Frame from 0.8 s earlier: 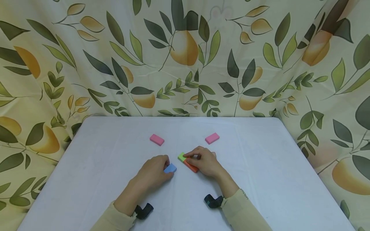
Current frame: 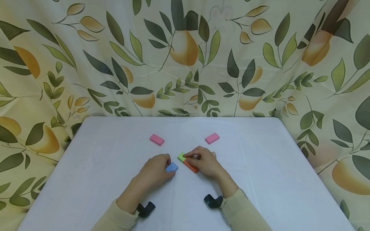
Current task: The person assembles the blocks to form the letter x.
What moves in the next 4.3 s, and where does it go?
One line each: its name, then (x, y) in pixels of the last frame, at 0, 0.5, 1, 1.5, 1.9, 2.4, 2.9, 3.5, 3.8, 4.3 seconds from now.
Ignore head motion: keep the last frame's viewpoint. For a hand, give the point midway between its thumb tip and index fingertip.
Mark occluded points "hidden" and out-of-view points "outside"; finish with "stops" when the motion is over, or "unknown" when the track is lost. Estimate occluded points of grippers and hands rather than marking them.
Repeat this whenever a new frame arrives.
left hand: (179, 170) (180, 169) (182, 168) (183, 167) (184, 166) (184, 165) (185, 164) stops

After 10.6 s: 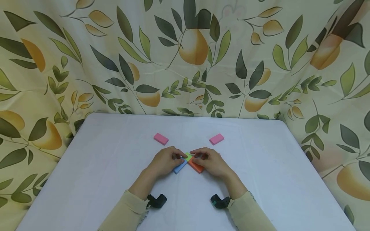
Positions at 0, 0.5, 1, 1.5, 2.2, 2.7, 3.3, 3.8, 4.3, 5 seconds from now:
right hand: (198, 157) (200, 156) (203, 154) (205, 152) (212, 147) (215, 144) (218, 141) stops

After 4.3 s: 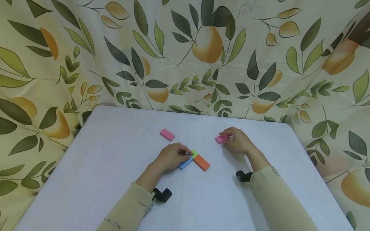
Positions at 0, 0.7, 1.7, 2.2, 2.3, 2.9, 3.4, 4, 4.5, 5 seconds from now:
pink block: (222, 139) (222, 138) (222, 139) (222, 139) (222, 139) (220, 140) (217, 142) (213, 143) (212, 145) (210, 145)
right hand: (228, 138) (227, 139) (226, 140) (225, 140) (225, 141) (223, 142) (220, 144) (216, 145) (215, 146) (212, 147)

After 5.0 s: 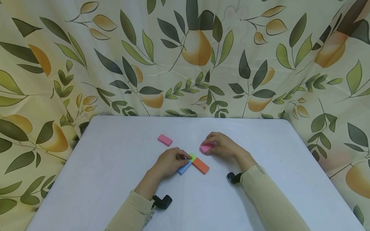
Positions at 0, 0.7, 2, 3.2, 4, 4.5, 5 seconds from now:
pink block: (206, 148) (203, 149) (200, 151) stops
right hand: (210, 149) (207, 151) (203, 153) stops

